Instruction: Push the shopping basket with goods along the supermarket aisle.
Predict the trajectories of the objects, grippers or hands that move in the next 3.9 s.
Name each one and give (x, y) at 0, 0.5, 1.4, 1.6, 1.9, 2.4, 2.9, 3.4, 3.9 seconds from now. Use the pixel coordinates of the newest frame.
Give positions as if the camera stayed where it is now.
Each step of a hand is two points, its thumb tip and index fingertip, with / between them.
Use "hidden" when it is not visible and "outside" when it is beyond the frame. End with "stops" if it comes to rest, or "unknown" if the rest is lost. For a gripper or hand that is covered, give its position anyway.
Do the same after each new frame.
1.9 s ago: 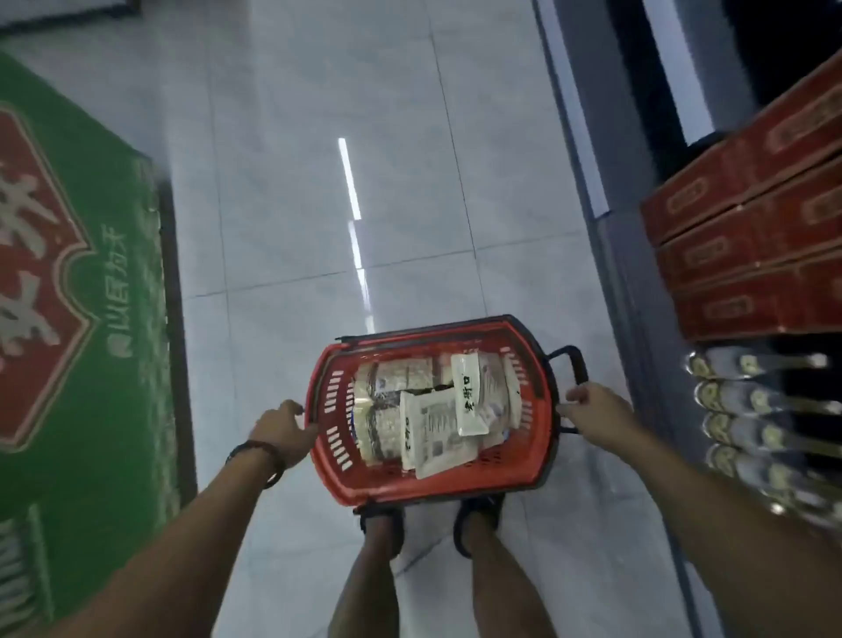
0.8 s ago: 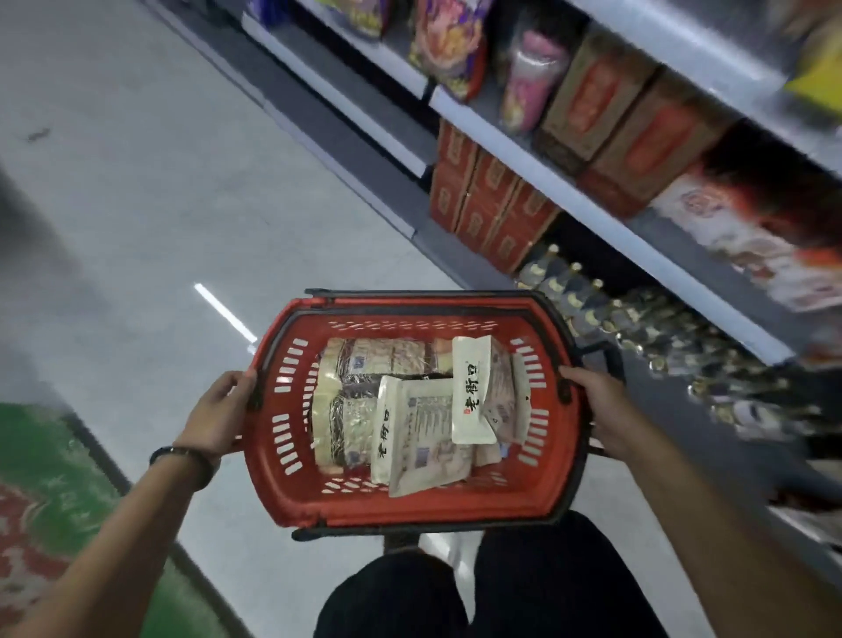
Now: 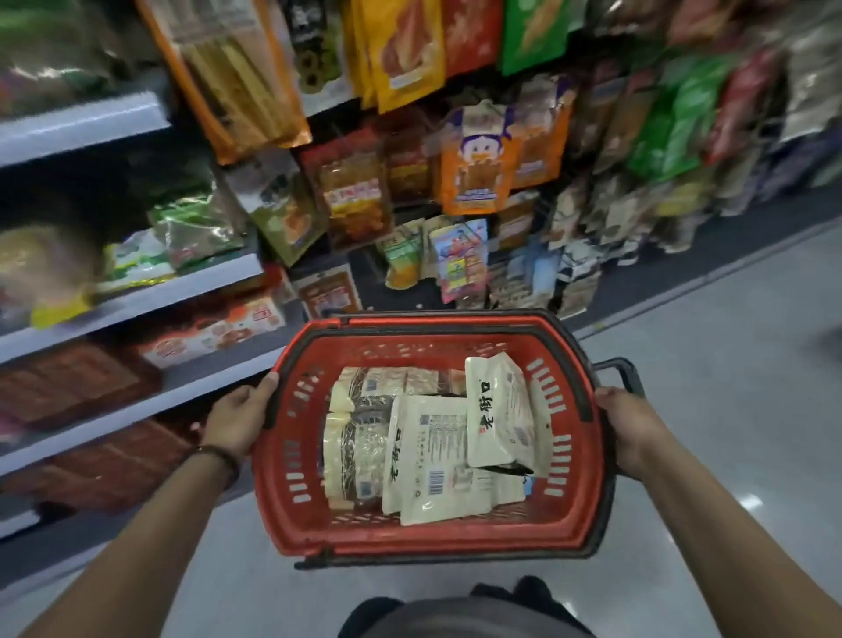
red shopping basket: (432, 437) (724, 383) outside outside outside outside outside outside outside
left hand: (278, 372)/(279, 413) (623, 256)/(606, 285) outside outside outside outside outside outside outside
right hand: (598, 407)/(577, 405) outside outside outside outside outside outside outside outside

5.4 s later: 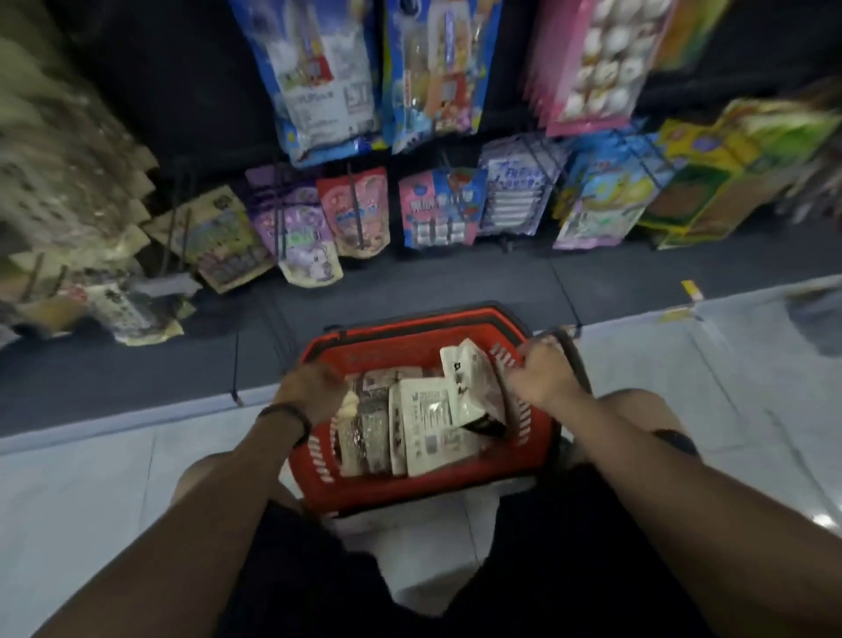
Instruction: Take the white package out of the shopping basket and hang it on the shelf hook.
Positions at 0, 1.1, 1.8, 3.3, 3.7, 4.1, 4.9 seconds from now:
white seed package: (474, 387) (487, 383) (479, 323) (190, 50) outside outside outside
left hand: (342, 380)/(339, 387) (495, 353)/(440, 350) (440, 334)/(429, 336) outside outside unknown
right hand: (504, 366)/(518, 374) (474, 406)/(474, 400) (497, 324)/(470, 331) outside outside unknown

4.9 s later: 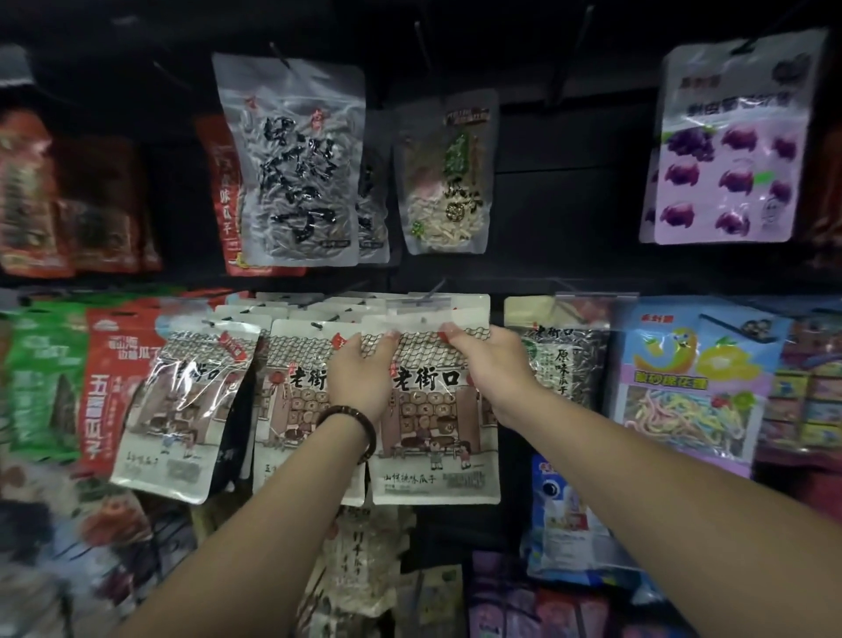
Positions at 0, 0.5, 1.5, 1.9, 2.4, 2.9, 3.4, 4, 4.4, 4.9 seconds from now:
white seed package: (432, 400) (432, 400) (439, 384) stops
left hand: (390, 323)/(353, 329) (402, 374)/(365, 341) (509, 528)/(500, 489) outside outside outside outside outside outside outside
right hand: (444, 319)/(453, 344) (451, 320)/(460, 345) (515, 476)/(525, 461) outside outside outside outside outside outside outside

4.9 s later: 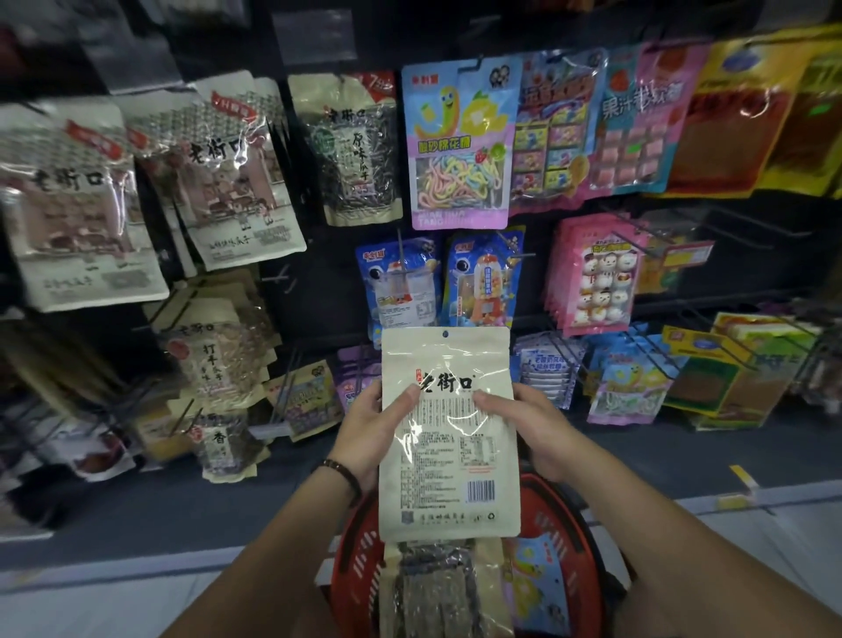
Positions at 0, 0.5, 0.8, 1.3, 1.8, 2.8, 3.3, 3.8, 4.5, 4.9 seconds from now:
white seed package: (447, 434) (431, 388) (416, 397) (408, 390) (345, 331) (228, 199) (225, 211) (239, 208) (221, 224) (221, 224)
left hand: (420, 391)/(414, 381) (470, 412)/(449, 365) (411, 375)/(415, 402) (366, 341)/(371, 339) (275, 241)/(265, 252) (113, 103)/(98, 125) (119, 101)/(103, 122) (192, 153)/(157, 136) (357, 371)/(356, 366) (420, 536)/(418, 537)
right hand: (474, 395)/(468, 393) (413, 370)/(415, 373) (399, 371)/(398, 403) (424, 326)/(427, 335) (352, 251)/(367, 281) (202, 93)/(225, 129) (207, 98)/(230, 133) (223, 101)/(247, 142) (372, 338)/(379, 347) (469, 501)/(474, 509)

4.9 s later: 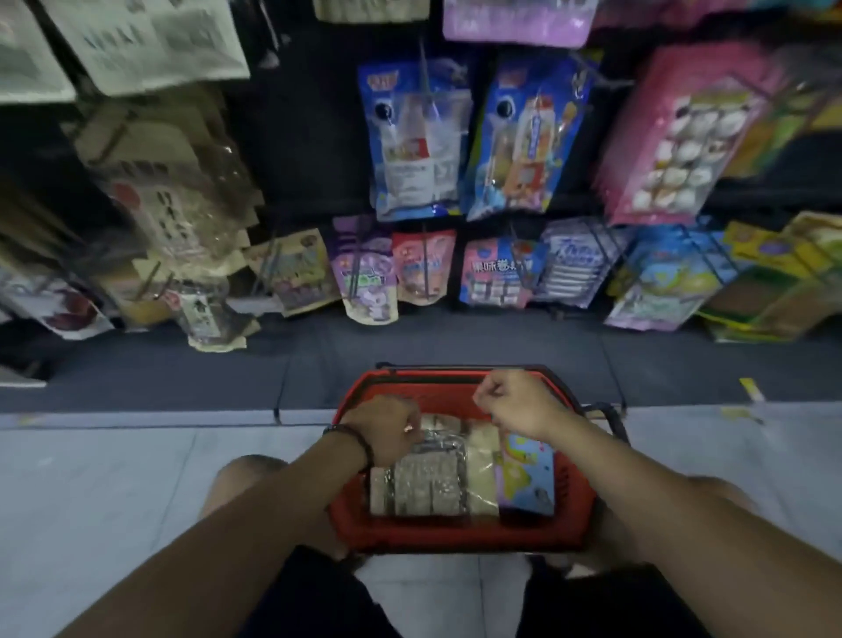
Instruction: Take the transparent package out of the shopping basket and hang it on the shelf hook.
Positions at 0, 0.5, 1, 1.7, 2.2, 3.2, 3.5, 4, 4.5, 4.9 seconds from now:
transparent sunflower seed package: (441, 428) (440, 422) (441, 421) (480, 388) (473, 294) (420, 226) (396, 141) outside outside outside
left hand: (419, 431)/(416, 431) (418, 426)/(416, 417) (414, 415)/(417, 416) (465, 408)/(459, 381) (471, 306)/(454, 303) (394, 196)/(394, 196) outside/(346, 65) outside outside outside
right hand: (477, 401)/(481, 409) (467, 440)/(466, 457) (457, 432)/(454, 442) (533, 355)/(529, 378) (508, 309)/(506, 290) (489, 125)/(474, 165) (467, 7)/(455, 62) outside outside outside

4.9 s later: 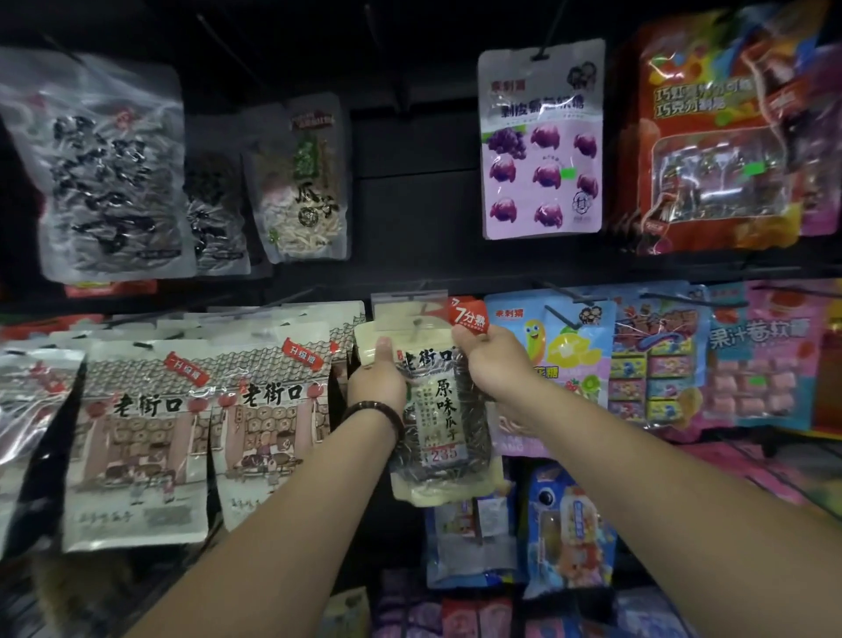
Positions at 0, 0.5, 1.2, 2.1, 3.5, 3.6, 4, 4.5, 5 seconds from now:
transparent sunflower seed package: (432, 401) (425, 386) (439, 496) stops
left hand: (374, 333)/(382, 369) (384, 360)/(374, 373) outside outside outside outside outside outside outside
right hand: (457, 319)/(463, 338) (462, 344)/(472, 370) outside outside outside outside outside outside (542, 633)/outside

